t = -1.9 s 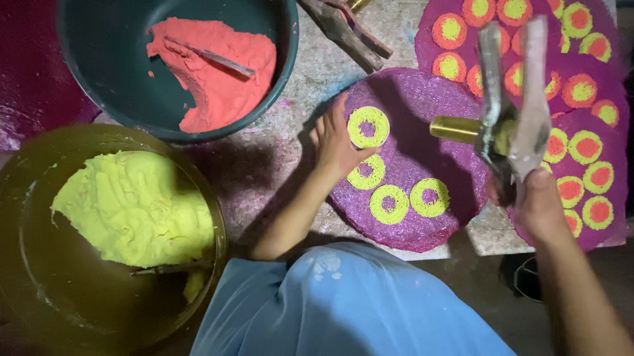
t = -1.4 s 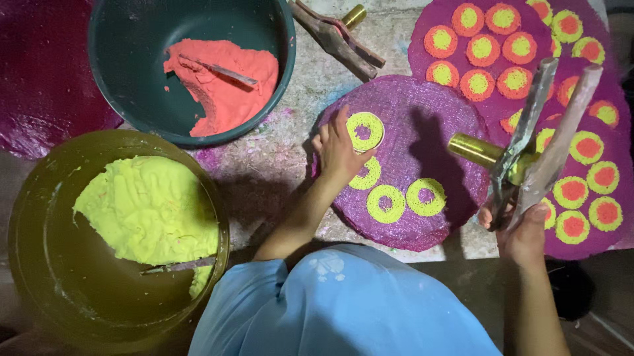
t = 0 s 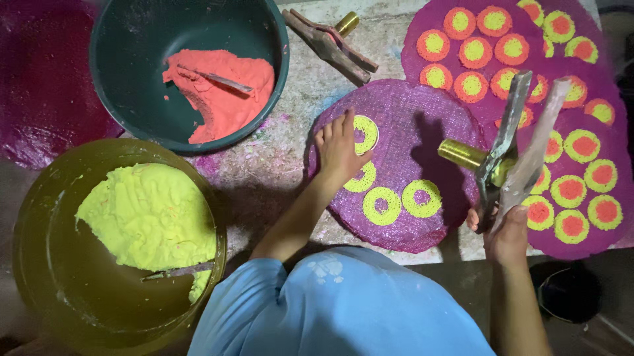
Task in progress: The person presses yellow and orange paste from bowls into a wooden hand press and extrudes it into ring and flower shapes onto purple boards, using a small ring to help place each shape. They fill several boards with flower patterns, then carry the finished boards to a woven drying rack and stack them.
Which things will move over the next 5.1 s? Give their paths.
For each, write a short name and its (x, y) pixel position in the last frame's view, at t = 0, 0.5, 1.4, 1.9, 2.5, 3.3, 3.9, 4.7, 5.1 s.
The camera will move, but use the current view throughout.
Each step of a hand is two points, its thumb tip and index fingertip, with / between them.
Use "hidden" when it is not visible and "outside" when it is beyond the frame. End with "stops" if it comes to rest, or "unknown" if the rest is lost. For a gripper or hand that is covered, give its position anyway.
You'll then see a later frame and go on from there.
wooden hand press with brass nozzle: (505, 168) (468, 139) (400, 88) (406, 88) (413, 96) (525, 156) (543, 165) outside (116, 311)
small thin white ring: (360, 134) (396, 108) (389, 116) (389, 116) (389, 116) (391, 115) (398, 160) (396, 143) (396, 143)
flat metal knife for yellow paste: (180, 271) (180, 271) (180, 271) (180, 271) (180, 271) (180, 271) (180, 271) (180, 271) (160, 273)
left hand: (372, 152)/(349, 105) (400, 130)/(389, 75) (320, 34)/(353, 48) (336, 42)/(359, 59) (344, 47)/(372, 57) (391, 139)/(380, 85) (405, 184)/(408, 131) outside/(247, 341) (65, 349)/(120, 309)
right hand: (529, 210)/(483, 197) (545, 221)/(490, 205) (436, 98)/(448, 133) (436, 100)/(451, 118) (452, 107)/(463, 126) (539, 191)/(495, 193) (531, 204)/(498, 207) outside/(297, 333) (190, 217)/(169, 219)

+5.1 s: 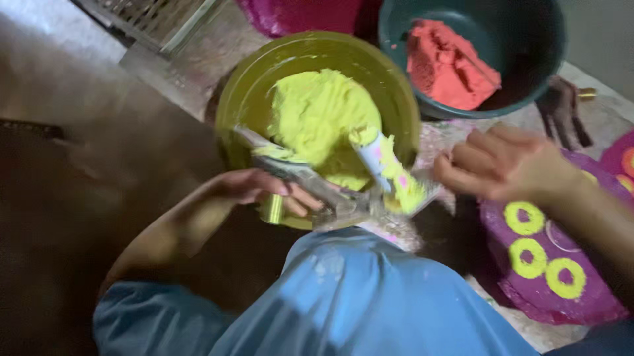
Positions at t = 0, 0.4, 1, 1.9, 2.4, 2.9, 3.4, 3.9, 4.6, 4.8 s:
wooden hand press with brass nozzle: (332, 193) (266, 137) (266, 152) (291, 154) (298, 133) (295, 119) (301, 127) (273, 89) (263, 79) (357, 136)
flat metal knife for yellow paste: (313, 185) (298, 176) (323, 180) (372, 166) (342, 133) (343, 124) (316, 133) (313, 142) (337, 171) (364, 202)
left hand: (281, 191)/(318, 193) (278, 164)/(277, 149) (281, 164)/(264, 134) (306, 153)/(292, 114) (311, 141)/(315, 131) (303, 126)/(309, 108) (303, 138)/(308, 111) (290, 90)/(269, 53) (275, 116)/(275, 104) (336, 177)/(345, 163)
right hand: (452, 169)/(442, 159) (327, 183)/(328, 173) (359, 180)/(339, 166) (416, 172)/(394, 161) (393, 153)/(364, 128) (401, 160)/(376, 122) (342, 151)/(332, 134) (337, 163)/(322, 136) (351, 173)/(335, 156) (423, 113)/(409, 64)

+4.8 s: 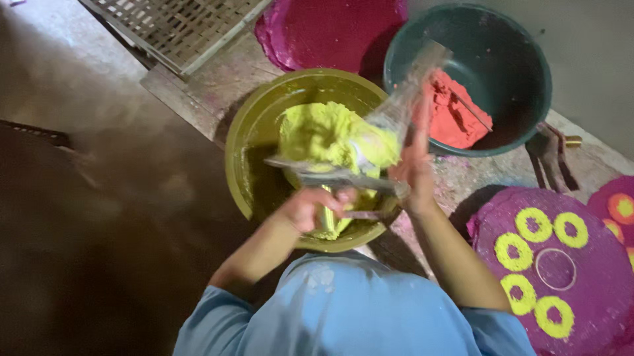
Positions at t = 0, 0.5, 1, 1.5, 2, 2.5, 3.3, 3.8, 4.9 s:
wooden hand press with brass nozzle: (357, 168) (444, 270) (548, 319) outside (628, 347) (611, 298) (593, 291) outside outside
small thin white ring: (556, 269) (556, 269) (556, 269) (559, 294) (611, 299) (611, 299) (611, 299) (592, 298) (629, 345)
round purple mesh board: (553, 265) (553, 265) (553, 265) (553, 265) (553, 265) (553, 265) (553, 265) (553, 265) (543, 290)
left hand: (335, 204)/(344, 192) (434, 272)/(438, 257) (521, 318)/(534, 305) (531, 307)/(546, 306) (623, 237)/outside (578, 209)/(583, 220) (566, 208)/(569, 219) (558, 305)/(576, 263) (483, 289)/(477, 251)
right hand: (417, 153)/(406, 108) (501, 309)/(506, 301) outside/(579, 327) outside outside outside (620, 328)/(596, 353) outside outside

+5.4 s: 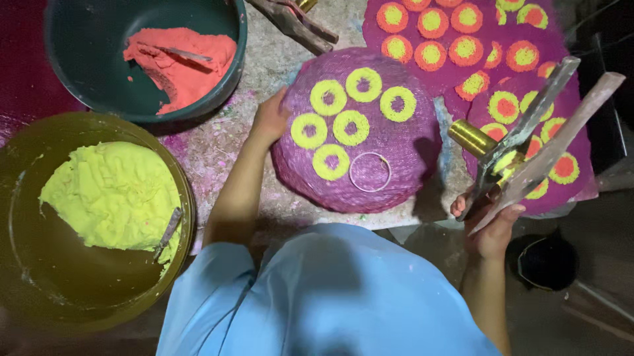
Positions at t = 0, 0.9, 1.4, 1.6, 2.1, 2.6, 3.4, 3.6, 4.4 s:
wooden hand press with brass nozzle: (513, 163) (512, 182) (513, 185) (509, 182) (390, 176) (360, 162) (369, 163) (410, 149) (488, 189)
small thin white ring: (369, 172) (365, 174) (366, 176) (364, 170) (356, 174) (356, 174) (356, 174) (356, 174) (362, 173)
left hand: (290, 104)/(288, 78) (375, 198)/(376, 162) (370, 198)/(363, 151) (368, 193)/(358, 143) (312, 95)/(356, 96) (278, 109)/(300, 123) (293, 114)/(313, 129) (340, 120)/(354, 127) (363, 179)/(378, 168)
right hand: (526, 212)/(483, 201) (525, 230)/(487, 214) (527, 232)/(487, 214) (521, 231)/(482, 220) (432, 182)/(415, 213) (384, 170)/(403, 193) (399, 171)/(407, 177) (451, 165)/(461, 188) (508, 224)/(464, 224)

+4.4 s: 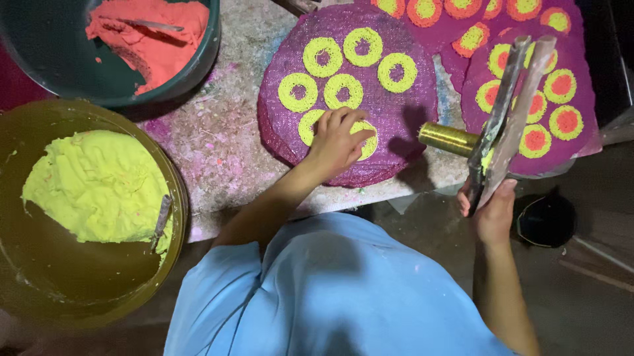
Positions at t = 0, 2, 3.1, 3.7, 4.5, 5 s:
wooden hand press with brass nozzle: (492, 146) (363, 187) (45, 222) (4, 276) (34, 244) (40, 225)
small thin white ring: (358, 140) (385, 102) stops
flat metal knife for yellow paste: (160, 222) (160, 222) (160, 222) (141, 220) (68, 189) (2, 219)
left hand: (359, 147)/(374, 135) (361, 185)/(391, 157) (73, 254)/(82, 242) (19, 266)/outside (57, 234)/outside (47, 224)/(18, 204)
right hand: (515, 181)/(467, 186) (400, 229)/(422, 198) (41, 178)/outside (136, 211)/(138, 206) (50, 184)/(59, 178) (5, 218)/outside

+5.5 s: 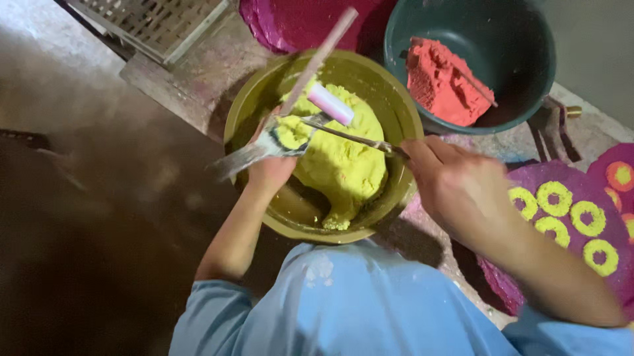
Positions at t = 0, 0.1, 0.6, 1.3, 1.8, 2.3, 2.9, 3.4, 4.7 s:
wooden hand press with brass nozzle: (292, 127) (300, 124) (310, 111) (453, 206) (549, 314) outside outside outside outside
small thin white ring: (578, 291) (578, 291) (578, 291) (578, 291) (578, 291) (578, 291) (578, 291) (578, 291) (599, 294)
flat metal knife for yellow paste: (357, 138) (330, 116) (351, 140) (352, 184) (353, 211) stops
left hand: (310, 139)/(301, 112) (308, 131)/(292, 104) (317, 132)/(284, 76) (415, 234)/(428, 215) (515, 309)/(532, 285) outside (631, 224)/outside outside (594, 320)/(615, 265)
right hand: (404, 171)/(391, 147) (379, 164)/(364, 127) (362, 160)/(354, 134) (580, 190)/(522, 137) (591, 354)/(630, 339) outside outside outside outside

